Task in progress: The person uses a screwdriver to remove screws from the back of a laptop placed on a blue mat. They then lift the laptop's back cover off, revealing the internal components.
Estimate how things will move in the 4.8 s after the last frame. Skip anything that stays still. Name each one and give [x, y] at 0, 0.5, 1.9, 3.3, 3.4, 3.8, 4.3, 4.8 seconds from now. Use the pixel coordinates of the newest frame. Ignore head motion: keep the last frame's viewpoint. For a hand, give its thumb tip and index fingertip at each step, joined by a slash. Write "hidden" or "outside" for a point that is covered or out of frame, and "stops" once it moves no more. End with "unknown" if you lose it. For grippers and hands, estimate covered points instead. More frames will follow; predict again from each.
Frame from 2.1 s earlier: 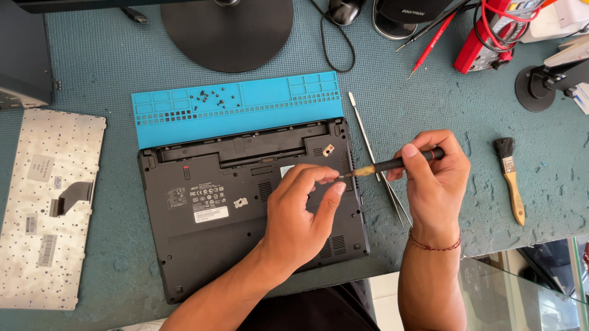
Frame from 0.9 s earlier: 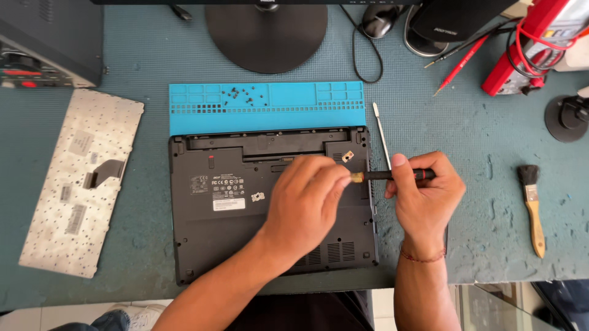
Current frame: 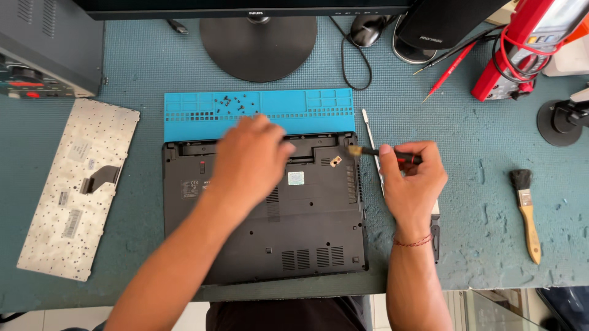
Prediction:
black and red screwdriver with taped neck: [378, 153] [374, 143] [361, 138] [362, 137] [363, 135] [367, 134] [374, 129] [369, 132]
left hand: [289, 148]/[281, 142] [350, 209]/[344, 164] [354, 229]/[341, 180] [350, 235]/[343, 180] stops
right hand: [386, 146]/[398, 151] [370, 142]/[383, 139] [371, 152]/[353, 138] [364, 140]/[364, 130] [358, 138]/[364, 130] [354, 134]/[369, 124] [365, 124]/[376, 128] [364, 130]/[367, 128]

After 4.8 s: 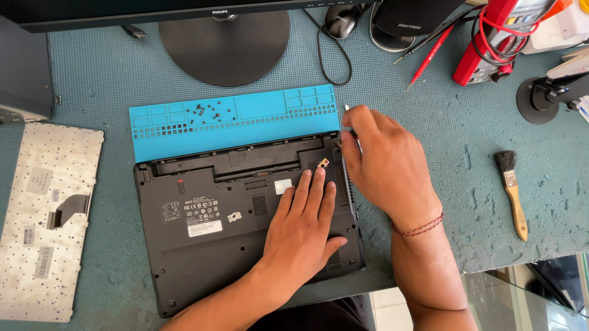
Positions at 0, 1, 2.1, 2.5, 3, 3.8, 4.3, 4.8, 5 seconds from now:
black and red screwdriver with taped neck: [353, 134] [356, 135] [357, 136] [357, 139] [370, 141] [363, 181] [368, 181] [370, 182] [376, 180]
tiny black screw: hidden hidden hidden hidden [335, 144] [325, 192] hidden hidden hidden
left hand: [343, 239]/[331, 184] [343, 239]/[331, 184] [342, 239]/[330, 184] [343, 239]/[329, 185] [345, 230]/[325, 183] [317, 197]/[319, 197] [192, 129]/[193, 130] [199, 130]/[201, 129] [286, 186]/[280, 174]
right hand: [348, 133]/[352, 130] [344, 139]/[354, 123] [345, 136]/[362, 129] [351, 135]/[361, 136] [377, 134]/[382, 134] [381, 168]/[383, 166] [386, 167]/[392, 169] [389, 166]/[392, 169] [400, 165]/[397, 170]

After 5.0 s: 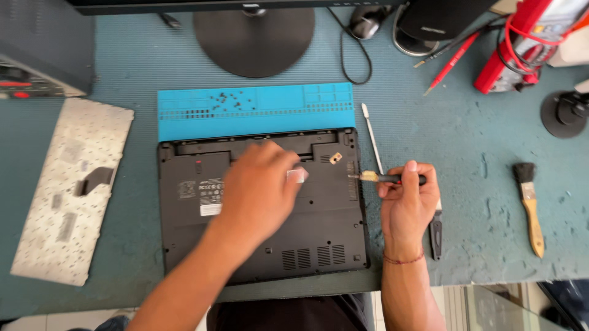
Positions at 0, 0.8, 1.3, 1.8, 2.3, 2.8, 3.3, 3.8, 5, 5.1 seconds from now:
black and red screwdriver with taped neck: [387, 178] [397, 129] [392, 124] [376, 126] [375, 128] [380, 121] [381, 119] [382, 120] [376, 120] [374, 121]
left hand: [298, 175]/[294, 163] [360, 238]/[358, 190] [359, 239]/[358, 191] stops
right hand: [413, 165]/[410, 170] [392, 120]/[408, 125] [384, 112]/[398, 120] [364, 118]/[385, 129] [385, 137]/[371, 128] [364, 119]/[385, 117] [364, 118]/[388, 118] [376, 112]/[387, 117] [377, 111]/[385, 115] [377, 122]/[375, 108]

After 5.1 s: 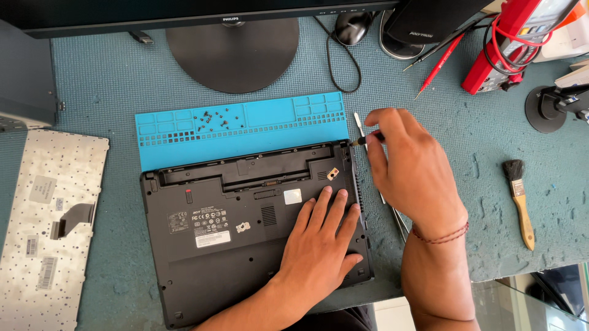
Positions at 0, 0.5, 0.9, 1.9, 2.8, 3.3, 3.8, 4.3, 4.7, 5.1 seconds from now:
right hand: [373, 139]/[370, 124] [367, 148]/[366, 129] [367, 149]/[362, 130] [374, 135]/[374, 130] [372, 147]/[371, 125] [373, 134]/[380, 133] [375, 142]/[379, 135] [371, 147]/[378, 132] [368, 137]/[383, 134] [377, 141]/[384, 141]

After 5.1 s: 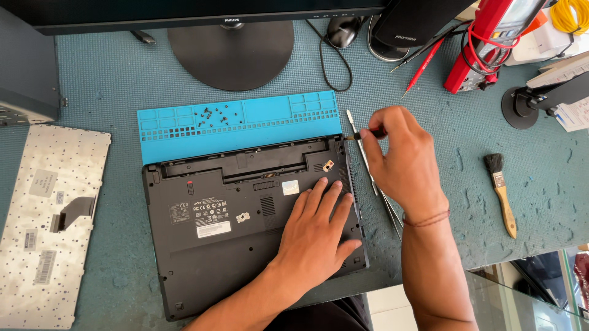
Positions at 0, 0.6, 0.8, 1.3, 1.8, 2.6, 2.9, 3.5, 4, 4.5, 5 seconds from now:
black and red screwdriver with taped neck: [371, 133] [374, 129] [377, 132] [369, 190] [342, 203] [299, 202] [304, 205] [296, 202] [357, 171] [409, 189] [399, 182]
black laptop: [255, 222] [255, 222] [255, 222] [255, 222] [255, 222] [255, 222] [255, 222] [259, 213] [274, 207] [292, 207] [290, 203]
tiny black screw: hidden [345, 134] [343, 135] [327, 189] [298, 211] hidden hidden hidden hidden hidden hidden
left hand: [358, 242]/[349, 196] [355, 244]/[347, 198] [356, 239]/[346, 197] [339, 207]/[328, 191] [290, 219]/[291, 221] [203, 119]/[196, 141] [161, 143]/[170, 152] [140, 202]/[135, 163] [117, 178]/[138, 159] [153, 233]/[114, 166] [168, 218]/[133, 160]
right hand: [368, 131]/[375, 130] [374, 117]/[383, 125] [391, 117]/[398, 128] [397, 180]/[390, 185] [366, 189]/[359, 201] [318, 192]/[317, 198] [320, 197]/[325, 200] [307, 193]/[314, 199] [375, 163]/[374, 174] [430, 193]/[421, 189] [415, 180]/[413, 188]

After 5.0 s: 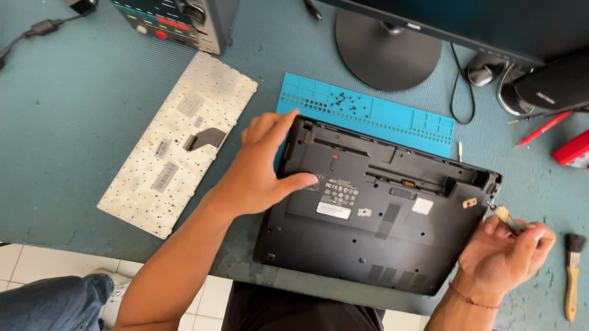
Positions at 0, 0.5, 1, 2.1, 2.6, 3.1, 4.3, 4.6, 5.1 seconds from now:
black and red screwdriver with taped neck: [514, 225] [521, 223] [524, 230] [460, 196] [342, 164] [301, 134] [285, 134] [281, 134] [280, 138]
black laptop: [379, 206] [361, 207] [362, 201] [348, 213] [354, 202] stops
left hand: [314, 177]/[298, 114] [307, 172]/[295, 111] [293, 182]/[288, 112] [299, 177]/[284, 125] [281, 172]/[279, 127] [275, 178]/[282, 137] [277, 178]/[276, 136] stops
right hand: [537, 229]/[527, 236] [551, 227]/[540, 227] [552, 232]/[544, 232] [483, 197]/[483, 202] [350, 160]/[363, 162] [297, 126]/[307, 130] [277, 134]/[287, 134] [273, 139]/[291, 129] [282, 128]/[294, 130]

